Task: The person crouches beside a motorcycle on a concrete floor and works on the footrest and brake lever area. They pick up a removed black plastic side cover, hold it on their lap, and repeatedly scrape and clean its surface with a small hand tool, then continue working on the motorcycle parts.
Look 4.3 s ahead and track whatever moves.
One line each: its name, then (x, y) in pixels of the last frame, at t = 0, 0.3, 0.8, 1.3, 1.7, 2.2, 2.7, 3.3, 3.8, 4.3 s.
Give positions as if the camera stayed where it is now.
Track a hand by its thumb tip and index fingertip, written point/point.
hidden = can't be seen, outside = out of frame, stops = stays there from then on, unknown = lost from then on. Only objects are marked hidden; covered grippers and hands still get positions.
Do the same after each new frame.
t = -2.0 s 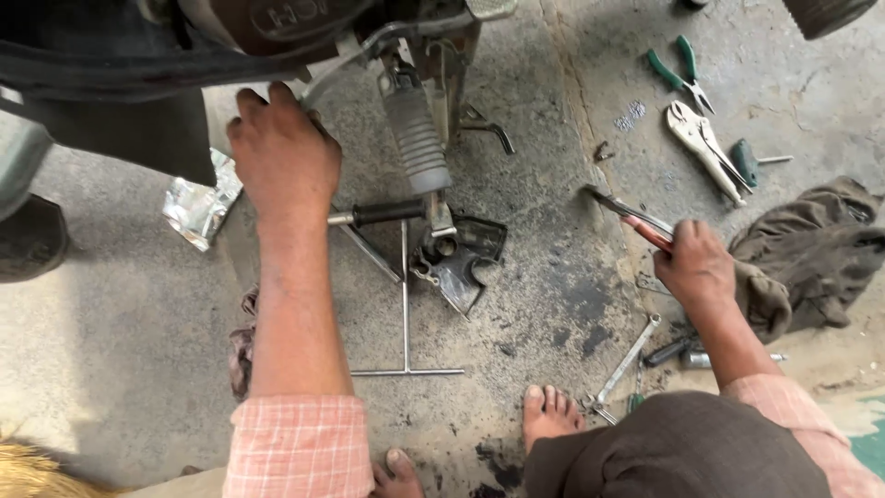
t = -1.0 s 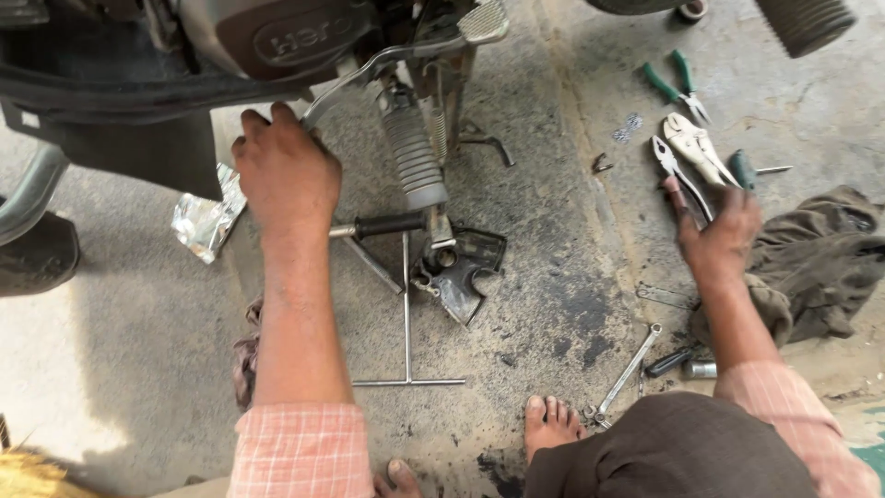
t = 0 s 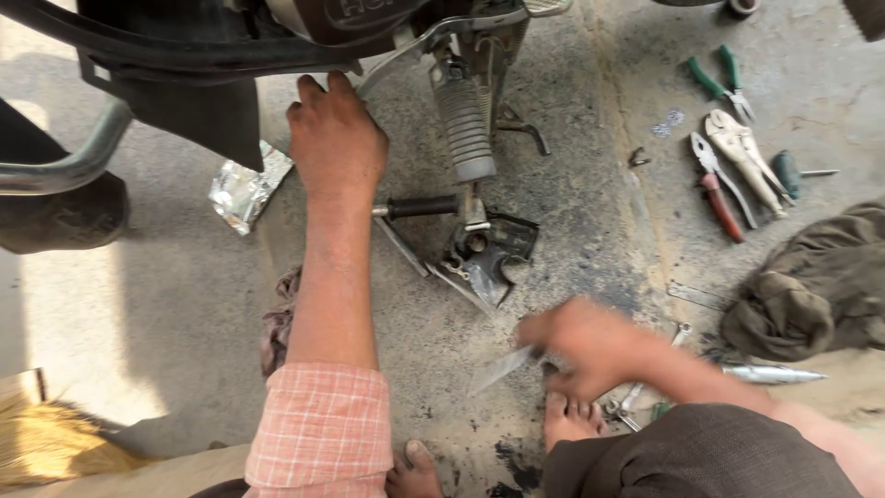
steel T-handle socket wrench: (501, 325) (693, 242) (681, 155) (667, 144) (689, 129) stops
left hand: (347, 117)/(338, 85) (347, 126)/(338, 95) (349, 119)/(337, 92) (354, 111)/(341, 92) (361, 117)/(343, 86) (379, 134)/(346, 86) (385, 141)/(348, 89) (377, 144)/(345, 96) (377, 132)/(343, 92) (376, 139)/(345, 103)
right hand: (553, 371)/(526, 353) (789, 226)/(819, 229) (713, 191)/(705, 185) (669, 216)/(666, 207) (608, 233)/(604, 224) (480, 321)/(516, 230) (480, 309)/(520, 212) (530, 285)/(550, 235) (673, 57)/outside (702, 36)/outside

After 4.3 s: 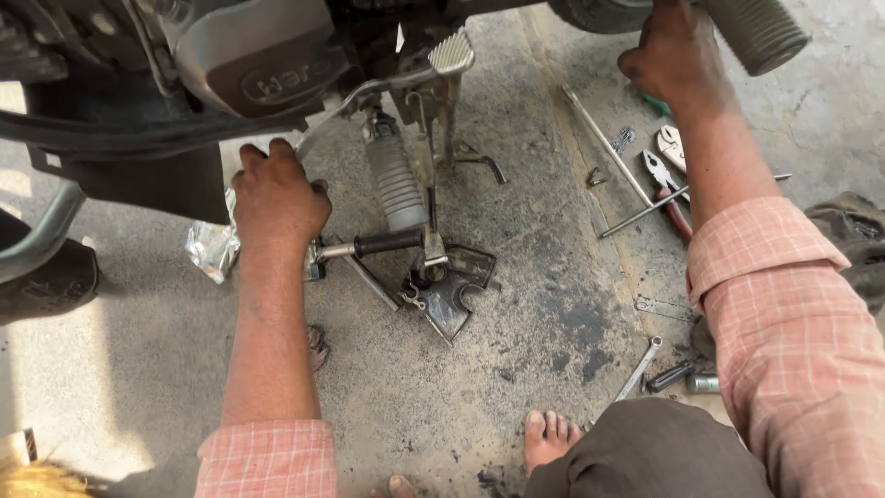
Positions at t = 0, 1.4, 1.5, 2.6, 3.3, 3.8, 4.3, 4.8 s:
chrome heel-toe gear lever: (366, 89) (380, 97) (373, 92) (374, 98) (378, 111) stops
motorcycle rear wheel: (615, 11) (636, 17) stops
left hand: (319, 194)/(285, 162) (320, 205)/(288, 159) (322, 200)/(281, 156) (336, 204)/(263, 142) (272, 188)/(288, 208) (281, 201)/(292, 210) (270, 185)/(282, 194) (278, 193)/(287, 200)
right hand: (633, 62)/(651, 5) (621, 118)/(645, 18) (614, 144)/(642, 48) (575, 255)/(583, 215) (467, 50)/(471, 74) (455, 50)/(459, 67) (469, 61)/(468, 80) (464, 62)/(466, 82)

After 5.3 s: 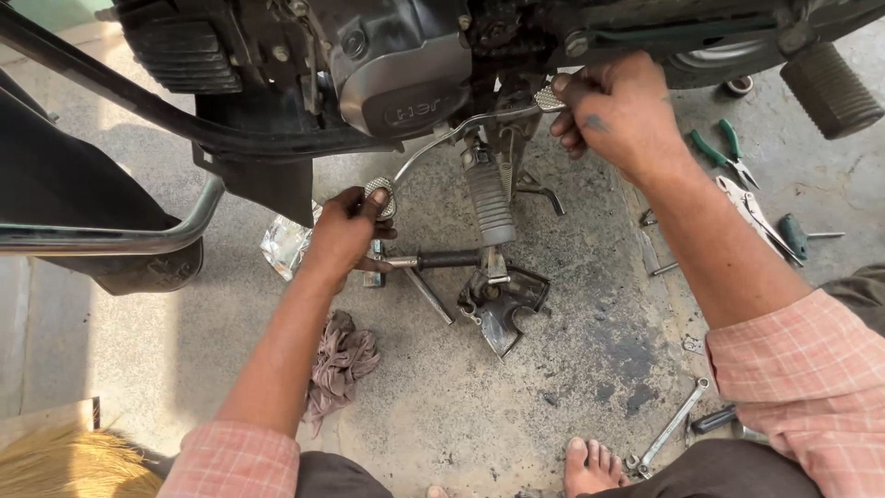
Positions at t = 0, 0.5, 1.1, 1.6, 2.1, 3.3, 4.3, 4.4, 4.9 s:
chrome heel-toe gear lever: (470, 122) (467, 121) (467, 131) (472, 130) (457, 125) (461, 132) (479, 141) (484, 138) (481, 132)
left hand: (382, 191)/(372, 193) (374, 186)/(371, 203) (378, 191)/(373, 207) (387, 189)/(376, 209) (377, 190)/(367, 199) (377, 199)/(363, 190) (410, 211)/(384, 184) stops
right hand: (556, 87)/(554, 106) (569, 197)/(589, 164) (622, 65)/(656, 45) (726, 188)/(756, 164) (706, 232)/(718, 216) (606, 325)/(596, 299) (669, 298)/(659, 273) (686, 302)/(677, 284) (670, 383)/(654, 359)

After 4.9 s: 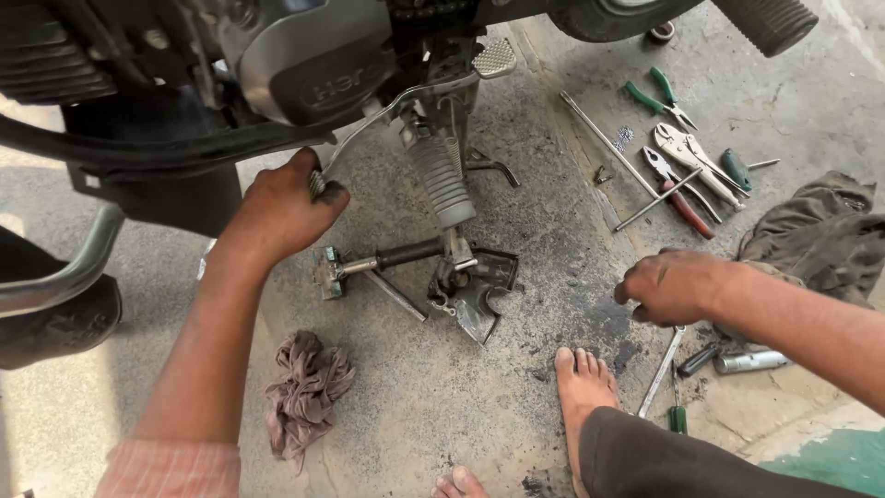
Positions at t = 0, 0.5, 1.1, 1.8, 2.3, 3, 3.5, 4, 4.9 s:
chrome heel-toe gear lever: (408, 94) (400, 89) (386, 93) (387, 92) (415, 92) (421, 105) (416, 114) stops
steel combination spanner: (660, 373) (660, 373) (660, 373) (660, 373) (660, 373) (660, 373) (660, 373) (660, 373) (666, 277)
left hand: (345, 195)/(314, 173) (342, 192)/(314, 178) (338, 193)/(308, 176) (339, 193)/(309, 178) (341, 210)/(317, 191) (320, 218)/(298, 207) (322, 213)/(298, 214) (238, 344)/(221, 326) (299, 384)/(292, 372)
right hand: (637, 322)/(619, 301) (517, 298)/(521, 279) (439, 259)/(454, 233) (439, 248)/(441, 216) (472, 190)/(467, 158) (446, 112)/(430, 106) (667, 235)/(660, 225) (687, 330)/(663, 290) (710, 291)/(700, 276)

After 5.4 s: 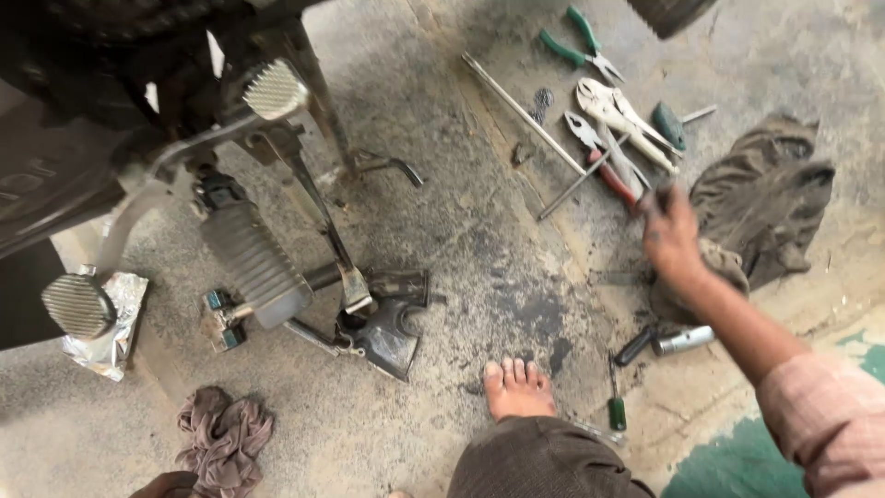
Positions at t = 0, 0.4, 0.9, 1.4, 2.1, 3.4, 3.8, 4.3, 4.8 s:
steel combination spanner: (622, 166) (560, 137) stops
dark olive-grey rag: (754, 208) (719, 215) (737, 219) (745, 196) (678, 210) (678, 210) (678, 210) hidden hidden
short hacksaw blade scraper: (622, 278) (622, 278) (622, 278) (622, 278) (608, 285) (547, 296) (476, 335) (440, 354) (399, 344)
black plastic side cover: (387, 321) (387, 321) (387, 321) (387, 321) (387, 321) (388, 326) (405, 355) (367, 380) (364, 390)
left hand: (239, 495)/(233, 471) (247, 464)/(240, 442) (224, 481)/(220, 462) (214, 480)/(210, 460) (259, 450)/(260, 427) (395, 365)/(386, 372) (372, 388)/(353, 371) (311, 385)/(295, 359) (302, 391)/(303, 367)
right hand: (648, 197)/(649, 198) (655, 252)/(639, 232) (719, 266)/(730, 239) (665, 253)/(674, 246) (643, 309)/(625, 266) (619, 298)/(611, 280) (478, 357)/(484, 340) (432, 361)/(444, 350) (414, 351)/(413, 336)

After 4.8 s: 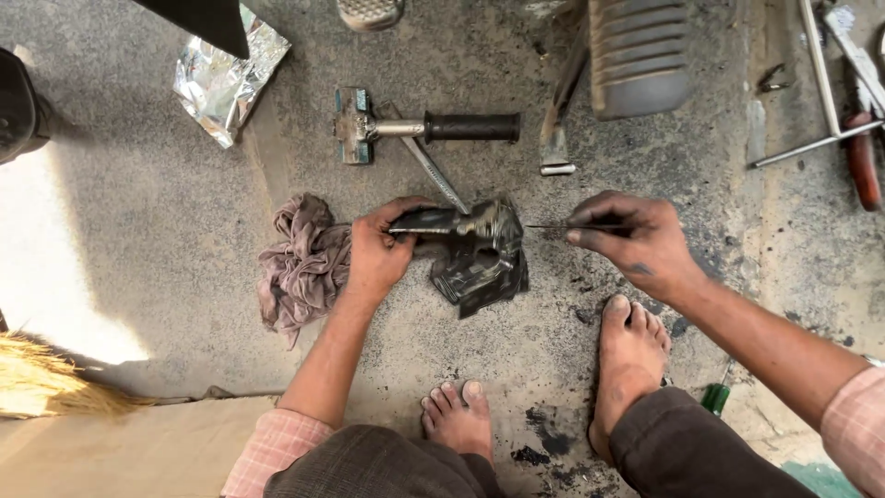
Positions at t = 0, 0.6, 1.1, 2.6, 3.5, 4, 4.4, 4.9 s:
short hacksaw blade scraper: (578, 227) (523, 257) (543, 241) (574, 221) (567, 241) (559, 236) (564, 223) (565, 223)
left hand: (416, 228)/(426, 204) (397, 223)/(421, 194) (406, 224)/(429, 199) (419, 221)/(439, 199) stops
right hand: (575, 240)/(576, 222) (537, 280)/(517, 247) (534, 261)/(519, 234) (572, 227)/(536, 221) (562, 245)/(540, 232) (557, 242)/(528, 224) (557, 230)/(533, 217) (570, 227)/(543, 216)

